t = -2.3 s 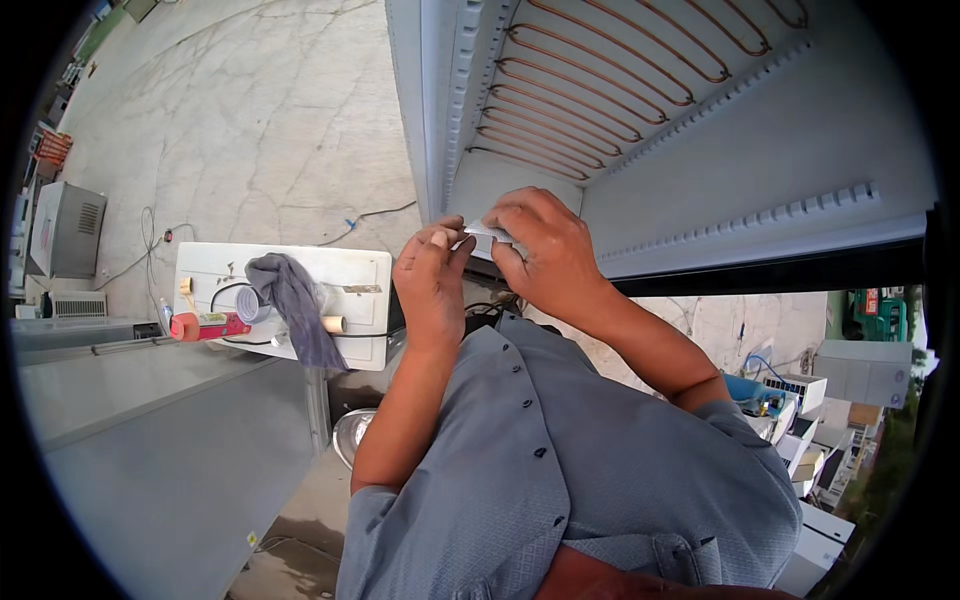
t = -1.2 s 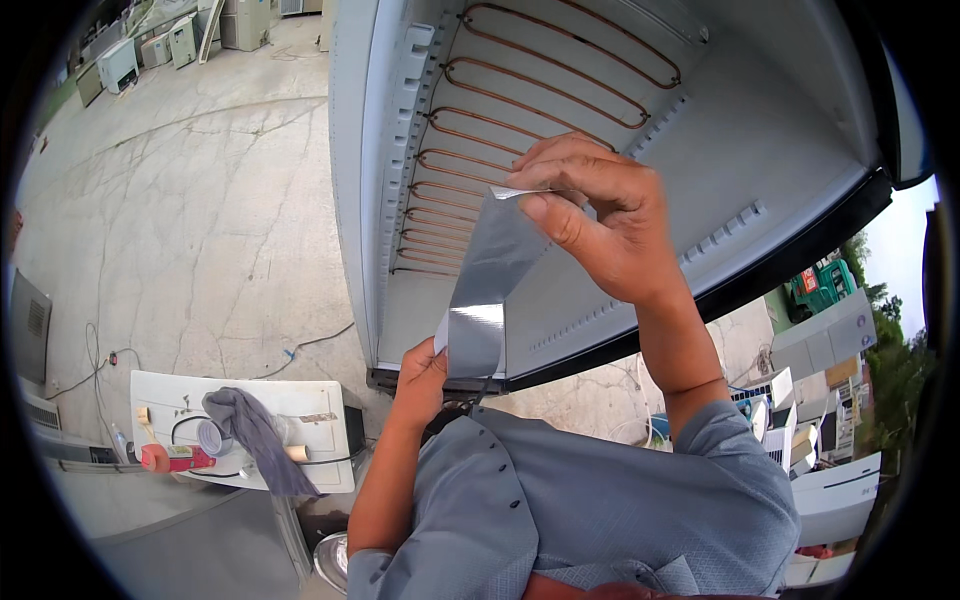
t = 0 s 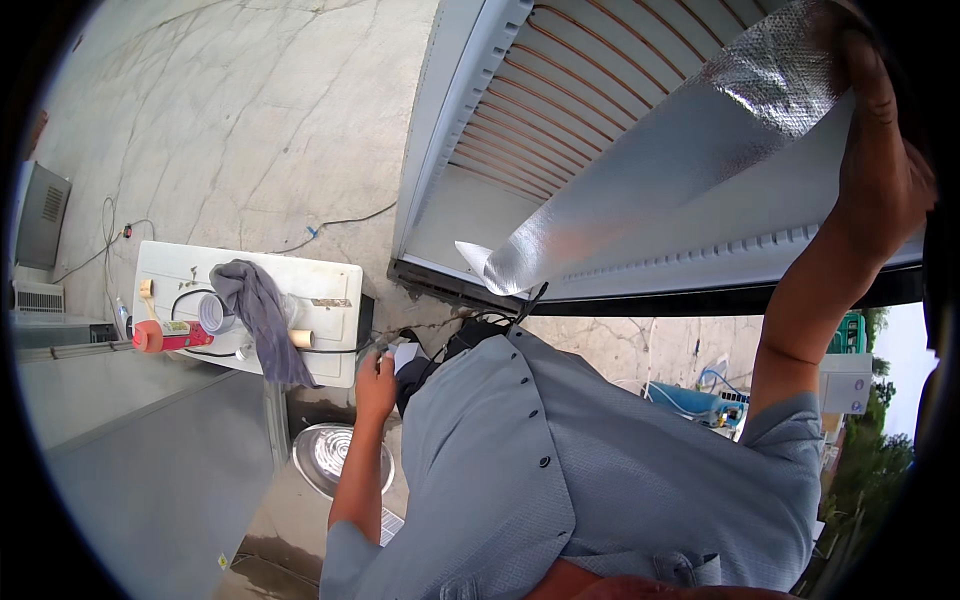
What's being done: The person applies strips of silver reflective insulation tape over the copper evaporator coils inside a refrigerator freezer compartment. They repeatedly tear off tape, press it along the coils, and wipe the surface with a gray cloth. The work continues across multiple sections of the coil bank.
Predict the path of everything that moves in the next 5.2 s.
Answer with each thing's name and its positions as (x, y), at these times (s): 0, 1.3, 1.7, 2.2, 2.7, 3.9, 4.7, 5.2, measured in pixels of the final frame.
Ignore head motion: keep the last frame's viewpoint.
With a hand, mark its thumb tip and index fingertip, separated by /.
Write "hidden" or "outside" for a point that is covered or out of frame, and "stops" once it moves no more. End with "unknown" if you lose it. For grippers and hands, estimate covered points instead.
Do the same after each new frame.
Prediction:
silver foil tape strip: (660, 165) (645, 140) (662, 98) (758, 139) (701, 112) (711, 7) outside outside
left hand: (392, 355)/(377, 349) (542, 262)/(541, 261) (493, 154)/(491, 149) (706, 152)/(661, 83) (618, 163)/(611, 143) outside outside outside

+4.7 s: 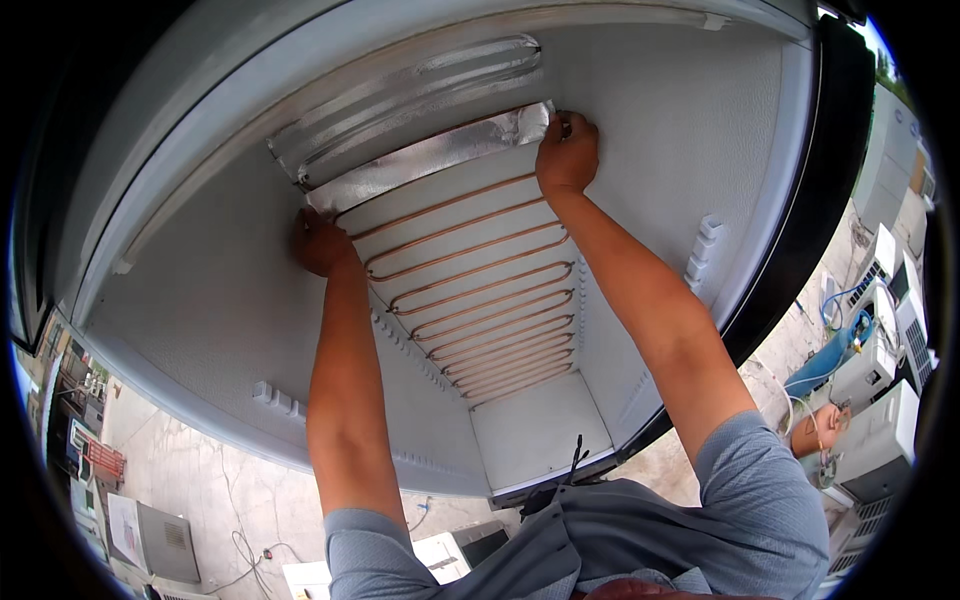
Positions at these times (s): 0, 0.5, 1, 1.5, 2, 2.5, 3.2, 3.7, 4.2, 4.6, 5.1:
left hand: (307, 207)/(312, 207) (308, 198)/(318, 199) (312, 193)/(325, 196) (314, 193)/(324, 195) (313, 192)/(325, 198) (312, 191)/(327, 197) (313, 191)/(327, 195) (310, 192)/(321, 196) (312, 192)/(325, 196) stops
right hand: (555, 119)/(559, 115) (562, 110)/(560, 118) (558, 102)/(555, 115) (558, 98)/(553, 115) (557, 101)/(555, 111) (556, 101)/(559, 110) (554, 101)/(557, 111) (552, 101)/(556, 111) (554, 99)/(556, 109) (556, 97)/(561, 105) (567, 97)/(564, 107)

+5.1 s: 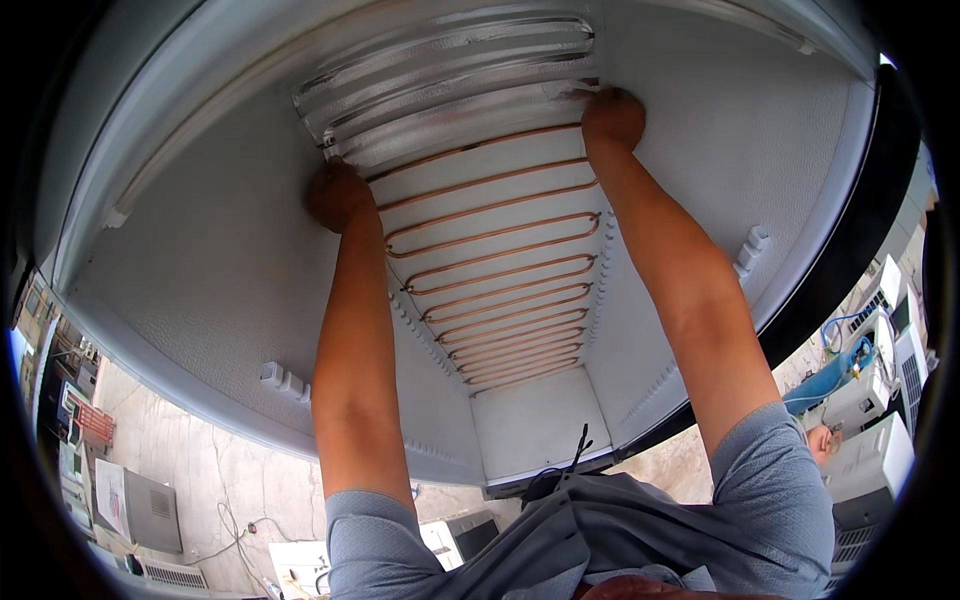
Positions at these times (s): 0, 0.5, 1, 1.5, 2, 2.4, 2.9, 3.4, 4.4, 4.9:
silver foil tape strip: (462, 120) (450, 118) (454, 118) (451, 104) (483, 102) (463, 113) (466, 117) (473, 114) (456, 117) (459, 110)
left hand: (332, 159)/(349, 165) (326, 159)/(339, 169) (324, 160)/(336, 171) (493, 130)/(502, 108) (471, 122)/(481, 106) (431, 128)/(436, 118) (379, 145)/(385, 132) (344, 155)/(346, 147) (335, 157)/(334, 152) (429, 132)/(432, 118)
right hand: (607, 88)/(602, 98) (582, 116)/(579, 97) (571, 117)/(566, 95) (541, 114)/(537, 110) (524, 111)/(522, 105) (564, 101)/(562, 91) (557, 98)/(557, 88) (413, 135)/(411, 128) (583, 89)/(582, 86) (512, 90)/(537, 86)

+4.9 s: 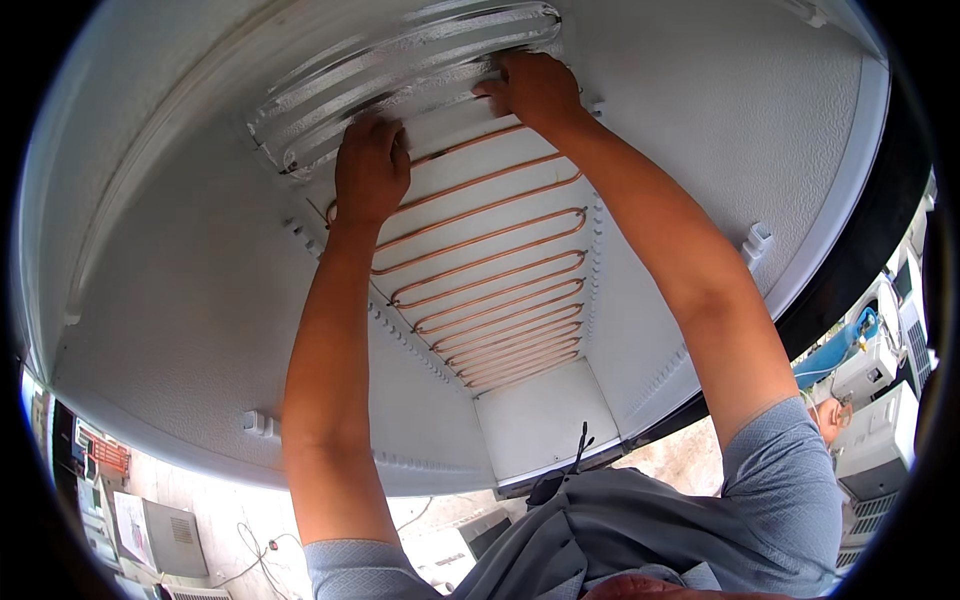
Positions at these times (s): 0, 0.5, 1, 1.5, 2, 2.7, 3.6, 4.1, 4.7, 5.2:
silver foil tape strip: (427, 114) (419, 126) (411, 129) (444, 119) (401, 128) (417, 121) (418, 128) (421, 123) (416, 128) (416, 135)
left hand: (398, 141)/(400, 126) (334, 159)/(337, 156) (346, 156)/(346, 150) (370, 141)/(375, 131) (373, 144)/(374, 141) (493, 94)/(492, 96) (516, 85)/(515, 83) (513, 92)/(515, 92) (505, 97)/(503, 96) (490, 105)/(489, 100)
right hand: (483, 87)/(510, 79) (459, 102)/(471, 96) (437, 118)/(440, 111) (398, 129)/(397, 128) (412, 130)/(416, 126) (549, 85)/(550, 82) (558, 71)/(558, 72) (544, 78)/(538, 76) (555, 87)/(550, 82) (522, 95)/(518, 91)

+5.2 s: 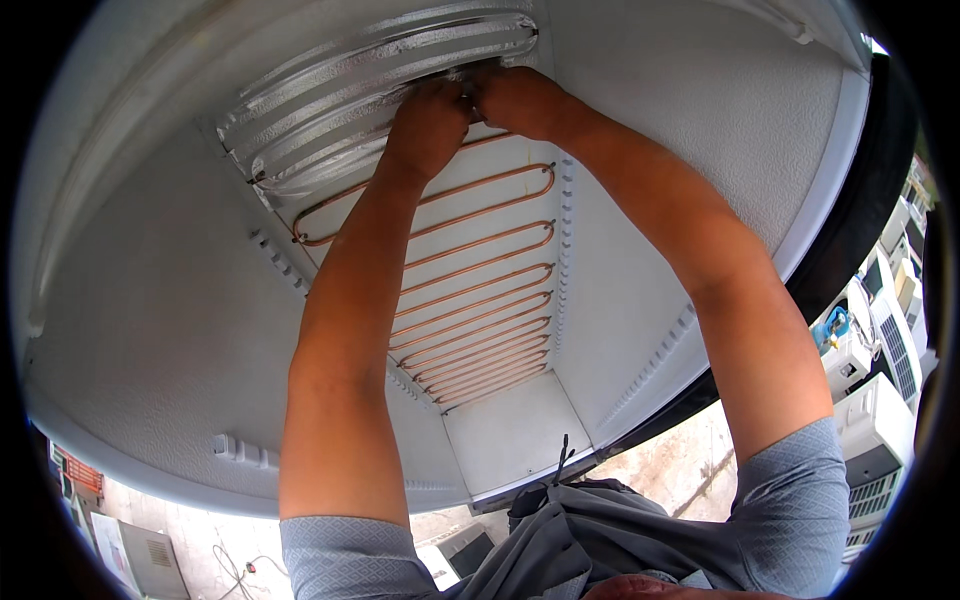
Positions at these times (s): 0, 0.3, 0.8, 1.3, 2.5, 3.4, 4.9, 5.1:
silver foil tape strip: (382, 147) (373, 151) (421, 128) (379, 147) (362, 148) (407, 135) (396, 135) (410, 138)
left hand: (458, 117)/(458, 112) (446, 123)/(446, 119) (406, 139)/(403, 135) (344, 160)/(336, 154) (303, 179)/(315, 191) (307, 188)/(315, 185) (351, 200)/(348, 161) (353, 203)/(338, 164)
right hand: (491, 108)/(486, 103) (488, 110)/(483, 106) (454, 117)/(455, 114) (409, 130)/(413, 126) (386, 143)/(389, 134) (308, 172)/(307, 164) (397, 178)/(368, 169) (402, 183)/(374, 170)

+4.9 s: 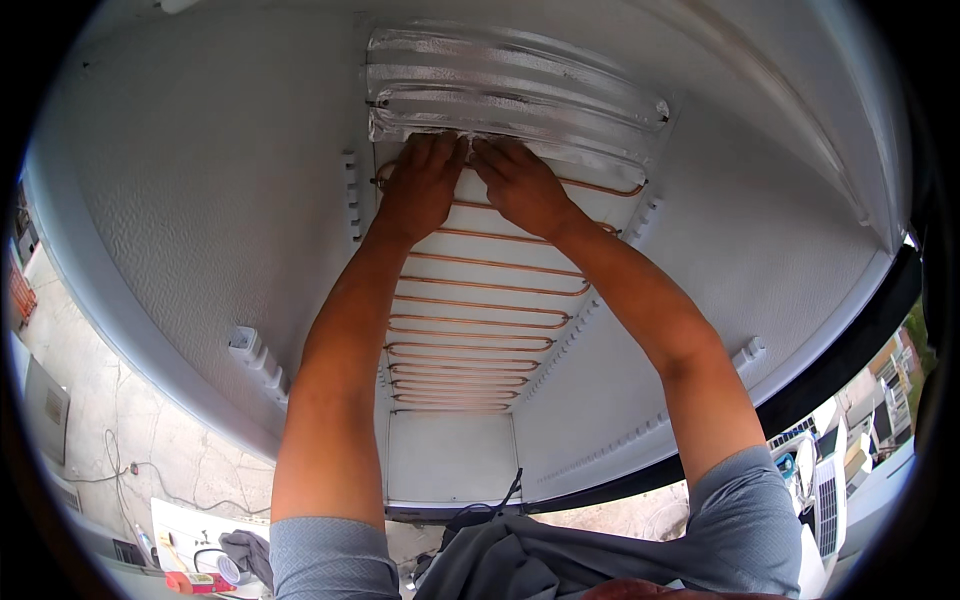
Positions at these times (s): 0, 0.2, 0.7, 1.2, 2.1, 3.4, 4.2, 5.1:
gray cloth: (250, 552) (250, 552) (250, 552) (250, 552) (250, 552) (244, 599) (233, 599) (483, 212)
left hand: (444, 175)/(461, 140) (443, 179)/(451, 138) (469, 249)/(459, 204) (411, 543)/(408, 536) (380, 587)/(379, 589) outside (227, 567)/(223, 568) (266, 381)/(191, 352)
right hand: (496, 179)/(476, 157) (497, 185)/(480, 161) (582, 204)/(591, 175) (622, 190)/(624, 181) (627, 186)/(633, 170) (483, 489)/(484, 483) (480, 502)/(480, 496) (446, 222)/(454, 165)

